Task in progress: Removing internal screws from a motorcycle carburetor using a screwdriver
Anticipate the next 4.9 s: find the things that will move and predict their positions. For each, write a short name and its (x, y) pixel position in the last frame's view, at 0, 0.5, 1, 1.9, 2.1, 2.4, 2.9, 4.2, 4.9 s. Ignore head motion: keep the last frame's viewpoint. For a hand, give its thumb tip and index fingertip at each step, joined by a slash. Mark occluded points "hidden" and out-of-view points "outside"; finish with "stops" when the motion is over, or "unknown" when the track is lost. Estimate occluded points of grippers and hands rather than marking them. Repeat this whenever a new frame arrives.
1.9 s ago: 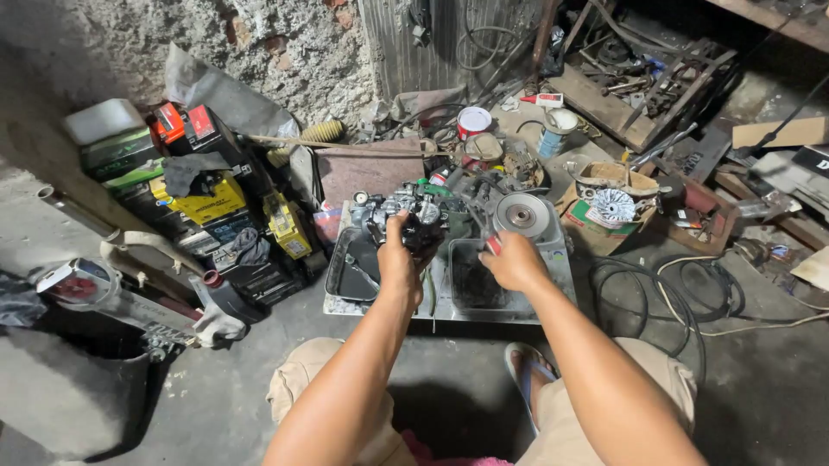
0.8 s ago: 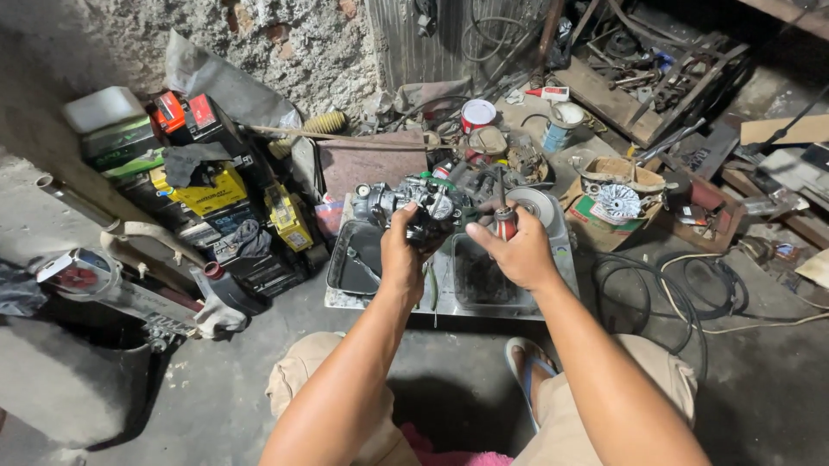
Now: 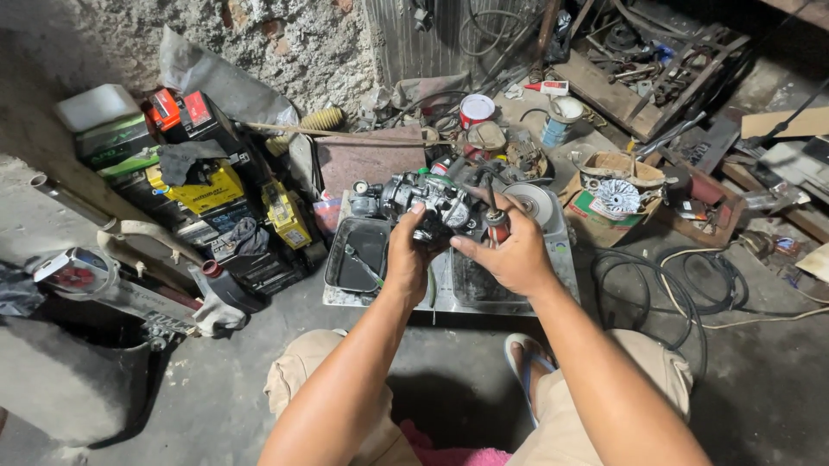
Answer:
silver and black carburetor: (430, 207) (441, 209) (451, 195) (436, 205) (420, 203) (395, 195) (393, 199) (399, 200) (405, 201)
screwdriver with stars-and-stripes handle: (496, 223) (496, 222) (514, 212) (493, 223) (489, 220) (480, 231) (463, 243) (468, 249) (473, 249)
left hand: (421, 204)/(428, 215) (432, 204)/(439, 220) (440, 206)/(427, 198) (436, 196)/(441, 208) (410, 183)/(429, 194) (385, 167)/(407, 179) (381, 169)/(398, 183) (399, 177)/(399, 192) (414, 176)/(384, 205)
right hand: (447, 239)/(467, 191) (460, 240)/(476, 194) (477, 219)/(492, 211) (453, 220)/(468, 220) (470, 208)/(481, 209) (473, 244)/(472, 206) (458, 246)/(450, 228) (481, 269)/(468, 237) (468, 267)/(453, 227)

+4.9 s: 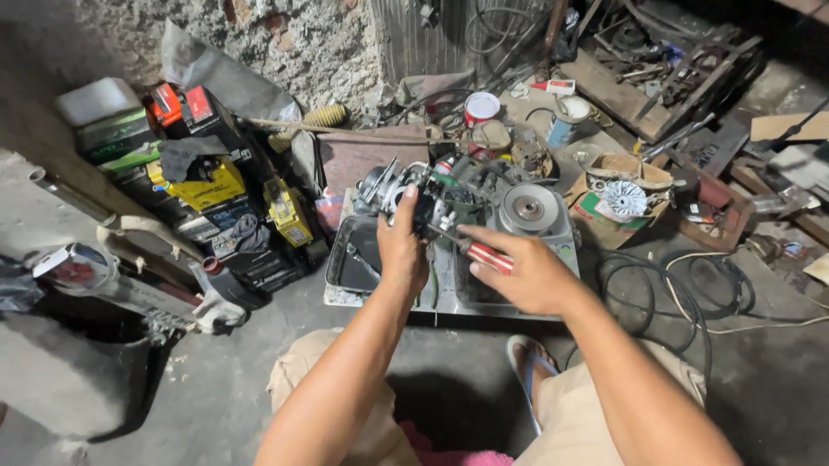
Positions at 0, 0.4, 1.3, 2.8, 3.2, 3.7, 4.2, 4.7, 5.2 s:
silver and black carburetor: (408, 201) (407, 199) (392, 195) (402, 191) (398, 192) (398, 194) (397, 193) (400, 193) (408, 191)
screwdriver with stars-and-stripes handle: (477, 251) (475, 243) (473, 227) (491, 219) (485, 217) (484, 219) (484, 214) (486, 214) (494, 214)
left hand: (418, 175)/(387, 204) (411, 187)/(389, 205) (395, 166)/(376, 201) (413, 182)/(409, 196) (403, 182)/(413, 192) (400, 184)/(414, 195) (392, 179)/(412, 193) (400, 176)/(414, 191) (415, 172)/(418, 192)
right hand: (471, 269)/(457, 228) (461, 263)/(440, 237) (516, 208)/(504, 214) (544, 196)/(526, 207) (532, 203)/(519, 203) (537, 204)/(527, 201) (521, 216)/(524, 197) (524, 205)/(521, 199) (546, 196)/(531, 201)

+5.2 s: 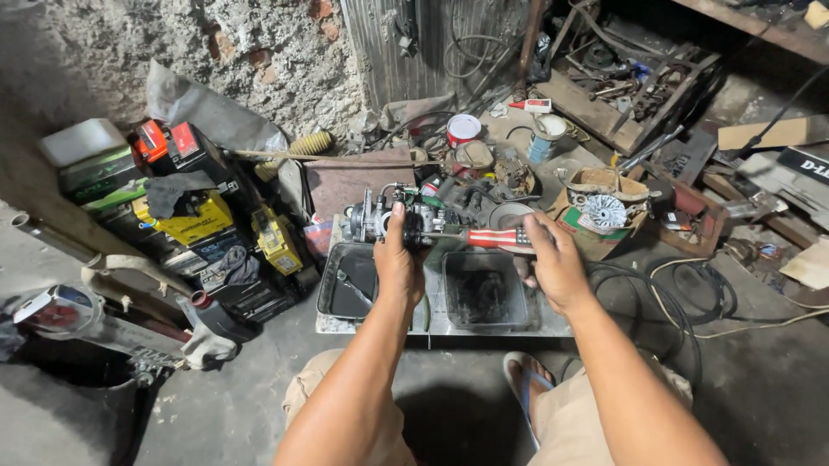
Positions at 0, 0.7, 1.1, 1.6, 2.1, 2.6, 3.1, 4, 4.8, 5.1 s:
left hand: (402, 202)/(406, 220) (389, 214)/(410, 225) (386, 209)/(409, 220) (392, 204)/(412, 217) (385, 199)/(400, 220) (381, 206)/(394, 226) stops
right hand: (528, 219)/(515, 225) (508, 235)/(510, 225) (507, 243)/(514, 224) (535, 220)/(519, 225) (506, 240)/(508, 222) (529, 221)/(504, 229) (508, 237)/(507, 226) (515, 224)/(505, 227) (510, 232)/(499, 230) (518, 228)/(505, 230)

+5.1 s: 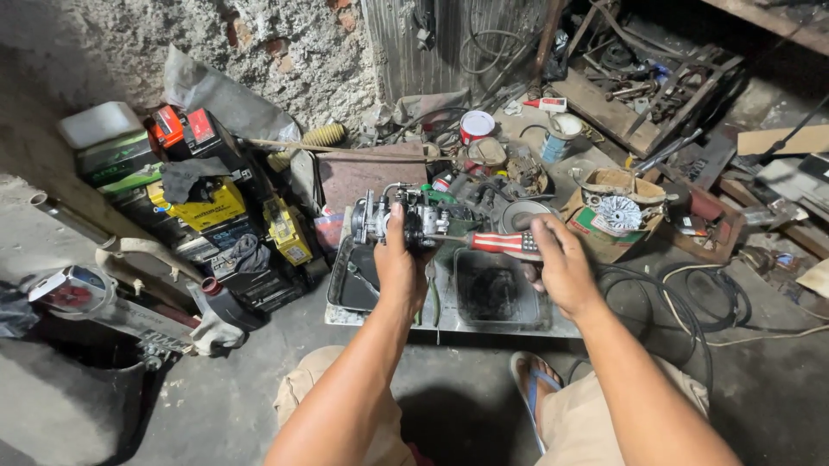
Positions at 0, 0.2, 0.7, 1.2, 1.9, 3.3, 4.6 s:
right hand: (536, 223)/(522, 225) (519, 238)/(523, 218) (535, 223)/(518, 225) (514, 239)/(520, 219) (517, 237)/(517, 223) (531, 228)/(517, 228) (527, 231)/(521, 222)

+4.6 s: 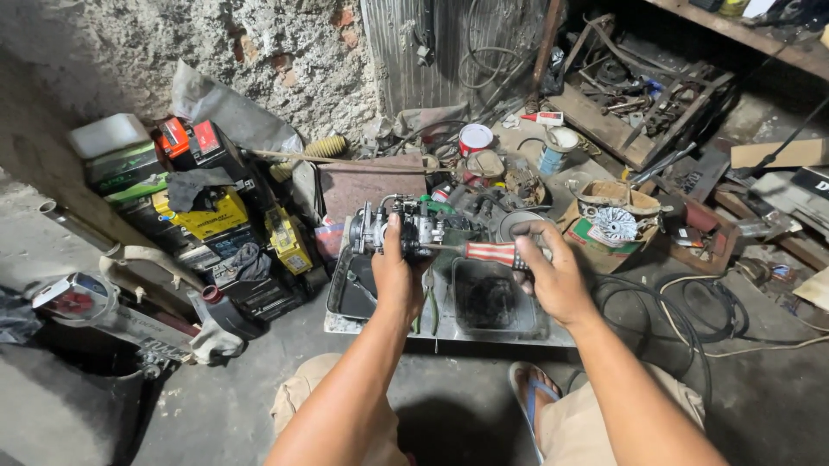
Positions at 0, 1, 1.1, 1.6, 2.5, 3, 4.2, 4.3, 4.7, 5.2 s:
right hand: (523, 240)/(516, 231) (523, 238)/(516, 230) (510, 252)/(519, 226) (528, 232)/(513, 232) (510, 246)/(517, 226) (523, 234)/(510, 233) (523, 236)/(513, 236) (518, 241)/(515, 232) (512, 245)/(515, 229) (520, 239)/(511, 236)

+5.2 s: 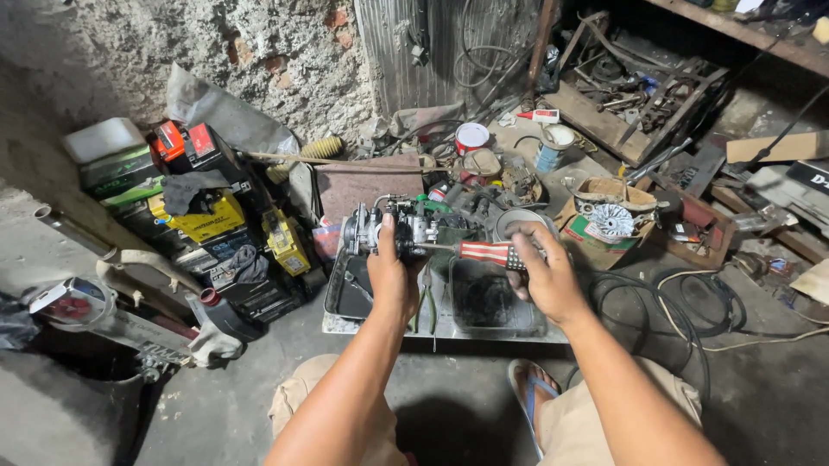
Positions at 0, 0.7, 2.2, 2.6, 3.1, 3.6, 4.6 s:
right hand: (515, 236)/(506, 234) (523, 232)/(505, 236) (501, 250)/(507, 232) (522, 234)/(507, 235) (501, 251)/(514, 224) (514, 235)/(505, 237) (515, 233)/(503, 236)

